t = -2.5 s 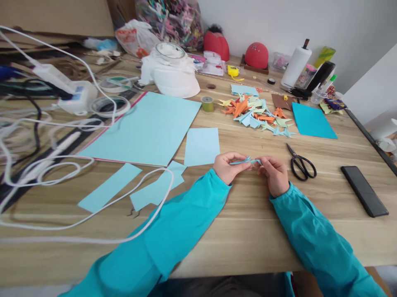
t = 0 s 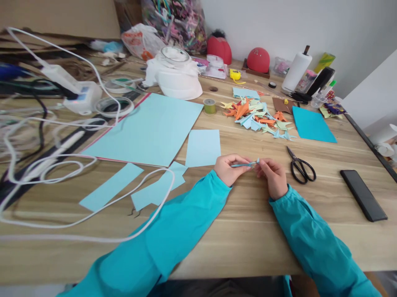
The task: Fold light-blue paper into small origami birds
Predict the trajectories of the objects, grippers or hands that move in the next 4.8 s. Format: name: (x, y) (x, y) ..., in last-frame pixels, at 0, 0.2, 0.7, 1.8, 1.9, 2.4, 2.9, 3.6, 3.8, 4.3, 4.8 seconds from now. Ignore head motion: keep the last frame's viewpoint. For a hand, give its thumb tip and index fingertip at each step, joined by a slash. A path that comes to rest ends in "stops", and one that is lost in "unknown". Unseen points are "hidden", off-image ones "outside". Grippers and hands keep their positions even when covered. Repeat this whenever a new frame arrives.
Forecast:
right hand: (260, 161)/(256, 164) (261, 161)/(257, 163) (261, 160)/(257, 161) (252, 170)/(252, 168) (256, 168)/(255, 166) (253, 169)/(255, 164) (254, 167)/(253, 168) (253, 168)/(252, 167) (254, 168)/(253, 168) (254, 169)/(256, 173) (257, 167)/(256, 173)

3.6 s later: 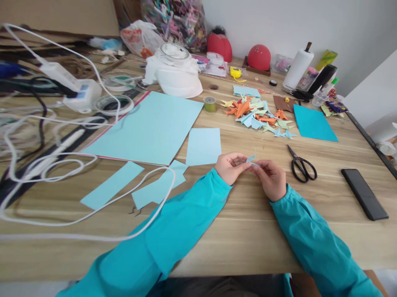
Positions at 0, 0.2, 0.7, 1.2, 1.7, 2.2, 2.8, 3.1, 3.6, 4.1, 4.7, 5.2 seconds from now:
small light-blue origami bird: (250, 160) (250, 161) (252, 163) (252, 164) (249, 164) (256, 156) (260, 157) (259, 164) stops
left hand: (258, 165)/(250, 161) (258, 165)/(250, 161) (259, 167)/(250, 164) (258, 168)/(250, 167) (256, 157)/(248, 162) (259, 163)/(254, 155) (261, 163)/(265, 160) (264, 168)/(264, 164) (266, 170)/(264, 164) (267, 167)/(266, 164) stops
right hand: (254, 167)/(253, 165) (254, 167)/(254, 166) (255, 167)/(257, 172) (258, 166)/(257, 171) (257, 163)/(256, 168) (263, 159)/(260, 165) (263, 167)/(262, 162) (262, 167)/(262, 165) (265, 166)/(263, 165) (267, 168)/(264, 167) (263, 167)/(262, 165) (265, 168)/(262, 165)

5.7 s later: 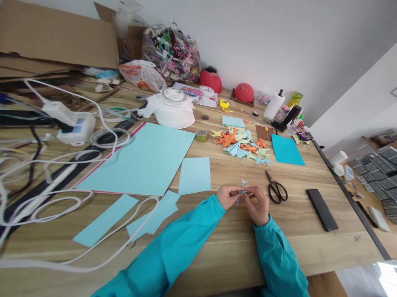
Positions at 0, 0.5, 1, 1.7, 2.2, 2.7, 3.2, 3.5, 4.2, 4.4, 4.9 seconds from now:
black scissors: (275, 186) (275, 186) (274, 186) (272, 193) (265, 230) (258, 225) (257, 226) stops
left hand: (247, 195)/(246, 191) (244, 193)/(246, 191) (246, 195)/(246, 190) (243, 192)/(245, 190) (243, 192)/(247, 190) (246, 195)/(248, 193) (246, 196)/(249, 194) (246, 196)/(249, 195) (246, 198)/(248, 198) stops
right hand: (246, 195)/(244, 191) (247, 194)/(244, 194) (279, 192)/(278, 185) (270, 199)/(273, 187) (275, 220)/(247, 215) (265, 213)/(244, 209) (263, 214)/(243, 210) (262, 214)/(243, 212) (260, 217)/(245, 215) (259, 218)/(245, 216) (257, 218)/(245, 218)

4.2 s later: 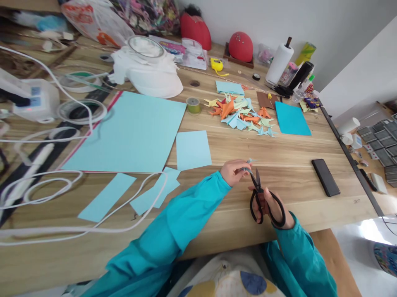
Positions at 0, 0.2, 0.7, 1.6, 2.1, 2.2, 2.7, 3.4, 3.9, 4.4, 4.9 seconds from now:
black scissors: (262, 198) (262, 198) (262, 198) (262, 199) (262, 199) (262, 199) (261, 198) (266, 202) (265, 203) (260, 206) (258, 200)
left hand: (250, 171)/(251, 171) (250, 171)/(251, 171) (250, 170)/(250, 171) (250, 169)/(250, 171) (249, 169)/(250, 171) (249, 169)/(250, 171) (249, 169)/(250, 172) (248, 167)/(249, 165) (246, 166)/(252, 162) (245, 168)/(252, 166) (247, 172)/(255, 168)
right hand: (264, 188)/(249, 186) (263, 189)/(249, 187) (262, 189)/(249, 189) (260, 190)/(249, 191) (260, 189)/(249, 192) (260, 189)/(249, 192) (260, 189)/(249, 193) (263, 193)/(254, 191) (281, 200)/(254, 188) (266, 198)/(248, 193) (259, 190)/(246, 188)

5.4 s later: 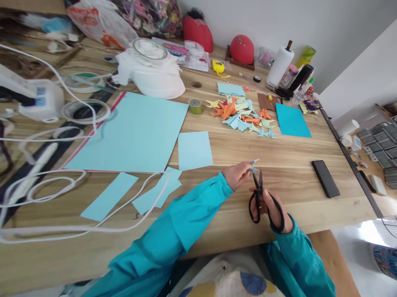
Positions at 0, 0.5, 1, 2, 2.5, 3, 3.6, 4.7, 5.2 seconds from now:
small light-blue origami bird: (253, 167) (253, 167) (253, 167) (251, 166) (251, 166) (251, 166) (251, 166) (242, 159) (244, 157)
black scissors: (262, 200) (264, 202) (264, 203) (264, 203) (264, 202) (265, 202) (265, 202) (285, 173) (285, 173)
left hand: (249, 172)/(253, 170) (248, 173)/(253, 171) (248, 174)/(253, 171) (249, 172)/(252, 170) (248, 173)/(251, 171) (249, 172)/(252, 171) (248, 172)/(253, 170) (249, 162)/(239, 158) (250, 158)/(244, 155)
right hand: (263, 190)/(250, 188) (262, 192)/(250, 192) (261, 192)/(251, 194) (261, 192)/(251, 195) (260, 192)/(251, 198) (262, 191)/(251, 197) (261, 194)/(252, 200) (255, 164)/(254, 158) (248, 154)/(246, 157)

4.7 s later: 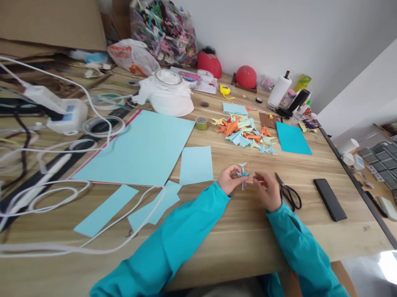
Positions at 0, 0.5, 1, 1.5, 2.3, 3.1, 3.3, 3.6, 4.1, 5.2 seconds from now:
small light-blue origami bird: (243, 175) (244, 174) (244, 174) (241, 175) (241, 174) (241, 170) stops
left hand: (250, 178)/(240, 174) (251, 174)/(245, 171) (250, 174)/(245, 172) (248, 173)/(243, 173) (246, 172)/(243, 172) stops
right hand: (256, 180)/(255, 174) (249, 171)/(247, 173) (248, 171)/(245, 173) (247, 171)/(244, 174) (246, 170)/(243, 173) (245, 172)/(245, 175) (246, 174)/(245, 175) (247, 174)/(245, 175) (247, 174)/(245, 175) (247, 179)/(241, 177)

